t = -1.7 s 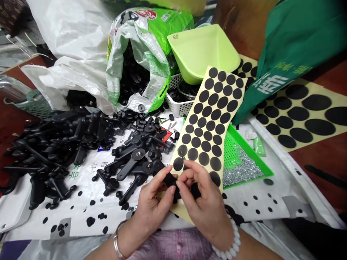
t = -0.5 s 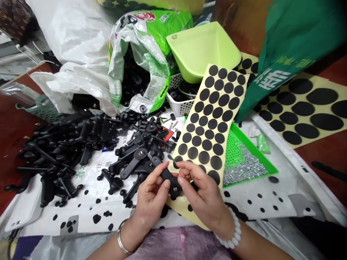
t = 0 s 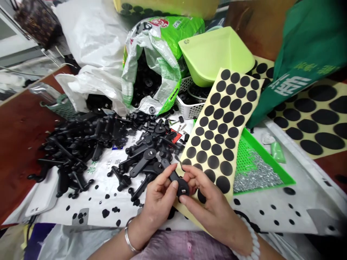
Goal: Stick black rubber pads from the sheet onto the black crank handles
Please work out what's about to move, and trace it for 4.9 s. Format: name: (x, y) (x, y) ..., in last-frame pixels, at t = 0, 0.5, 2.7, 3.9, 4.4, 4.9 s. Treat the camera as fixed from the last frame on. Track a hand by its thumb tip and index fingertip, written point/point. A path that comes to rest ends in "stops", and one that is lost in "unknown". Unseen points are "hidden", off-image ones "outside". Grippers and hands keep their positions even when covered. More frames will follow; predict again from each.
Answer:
black crank handle: (177, 181) (144, 159) hidden (152, 168) stops
black crank handle: hidden hidden (148, 159) (185, 191) (181, 193) (182, 192)
round black rubber pad: (183, 189) hidden hidden (159, 167) stops
left hand: (176, 180)/(176, 164) (146, 166)/(132, 139) (143, 161)/(143, 150) (192, 200)/(187, 168) (190, 204)/(187, 169) (189, 199)/(187, 170)
right hand: (186, 194)/(184, 168) (196, 184)/(193, 165) unknown

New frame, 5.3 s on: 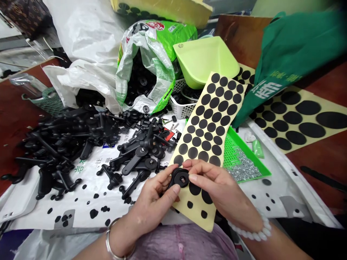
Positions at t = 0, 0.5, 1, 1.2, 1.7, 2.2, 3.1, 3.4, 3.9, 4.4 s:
black crank handle: (175, 182) (174, 180) (175, 179) (175, 178) (176, 180) (175, 181) (173, 188) (134, 152) (135, 157) (127, 149)
round black rubber pad: (182, 179) (181, 177) (181, 176) (181, 176) (181, 177) (180, 178) (180, 187) (140, 148) (140, 151) (133, 141)
round black rubber pad: (195, 188) (195, 188) (195, 188) (195, 188) (195, 188) (195, 188) (195, 188) (195, 188) (195, 188) (189, 182)
round black rubber pad: (207, 195) (207, 195) (207, 195) (207, 195) (207, 195) (207, 195) (207, 195) (207, 195) (207, 195) (201, 186)
left hand: (180, 185)/(179, 163) (180, 183)/(179, 163) (181, 180)/(179, 162) (182, 180)/(179, 162) (183, 180)/(180, 165) (180, 182)/(180, 168) (174, 192)/(180, 175) (135, 154)/(135, 140) (146, 158)/(141, 142) (181, 177)/(176, 162)
right hand: (188, 174)/(191, 181) (188, 172)/(190, 178) (190, 169)/(189, 174) (191, 169)/(190, 173) (192, 171)/(191, 175) (193, 173)/(190, 177) (184, 173)/(175, 171) (214, 169)/(207, 164) (205, 180)/(200, 174) (199, 178)/(194, 172)

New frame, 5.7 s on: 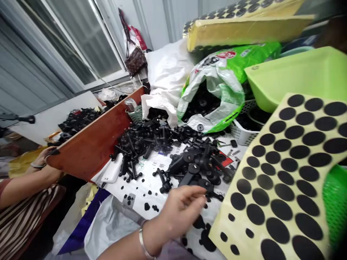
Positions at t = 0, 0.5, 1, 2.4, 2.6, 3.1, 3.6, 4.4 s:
black crank handle: (133, 168) (133, 168) (178, 204) (228, 222) (228, 221) (229, 221) (228, 221) (224, 219)
round black rubber pad: hidden hidden (270, 248) (245, 223) (242, 220) (242, 220) (239, 219) (233, 214)
left hand: (203, 196)/(203, 190) (139, 166)/(135, 160) (180, 193)/(190, 188) (236, 229)/(236, 204) (237, 229)/(236, 203) (238, 229)/(238, 204) (236, 222)/(235, 204) (232, 216)/(231, 203)

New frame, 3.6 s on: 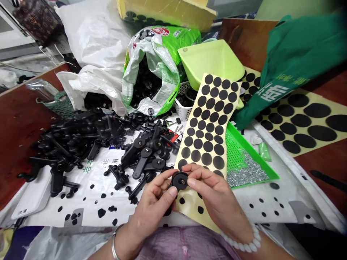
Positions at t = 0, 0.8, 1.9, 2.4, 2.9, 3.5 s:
yellow sheet of black rubber pads: (207, 141) (207, 141) (207, 141) (207, 141) (209, 149) (209, 142)
black crank handle: (173, 187) (171, 187) (171, 188) (171, 189) (118, 161) (111, 177)
round black rubber pad: (181, 181) (177, 180) (176, 182) (175, 182) (120, 157) (115, 169)
left hand: (177, 185)/(178, 170) (175, 182)/(176, 171) (172, 184)/(174, 174) (170, 179)/(174, 174) (118, 159)/(112, 150) (194, 199)/(198, 176)
right hand: (187, 178)/(189, 182) (188, 182)/(185, 180) (181, 177)/(184, 162) (177, 189)/(172, 177) (222, 179)/(217, 172) (211, 189)/(204, 181)

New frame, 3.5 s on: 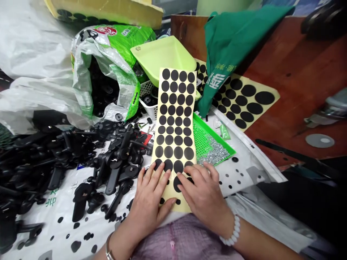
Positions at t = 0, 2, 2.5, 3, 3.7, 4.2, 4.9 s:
black crank handle: (6, 235) hidden outside (97, 194) (132, 200) (134, 203) (138, 202)
round black rubber pad: (178, 184) hidden hidden hidden (140, 198) (145, 196) (148, 194)
left hand: (172, 195)/(171, 172) (10, 225)/(1, 215) outside (93, 199)/(95, 177) (140, 210)/(138, 175) (144, 212)/(141, 177) (147, 210)/(144, 177)

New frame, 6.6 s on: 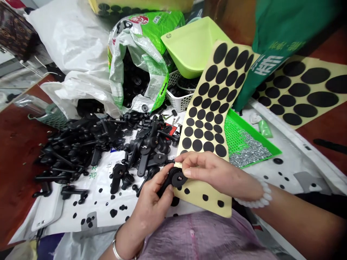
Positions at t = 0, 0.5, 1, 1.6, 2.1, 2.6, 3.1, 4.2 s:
left hand: (172, 185)/(174, 164) (171, 184)/(174, 164) (174, 188)/(175, 165) (175, 182)/(174, 165) (175, 182)/(176, 166) (175, 181)/(176, 165) (178, 184)/(179, 168) (211, 194)/(214, 167)
right hand: (182, 172)/(188, 178) (181, 172)/(185, 178) (183, 172)/(186, 177) (182, 167)/(184, 174) (182, 167)/(181, 173) (180, 168)/(178, 164) (185, 181)/(179, 175) (229, 182)/(222, 172)

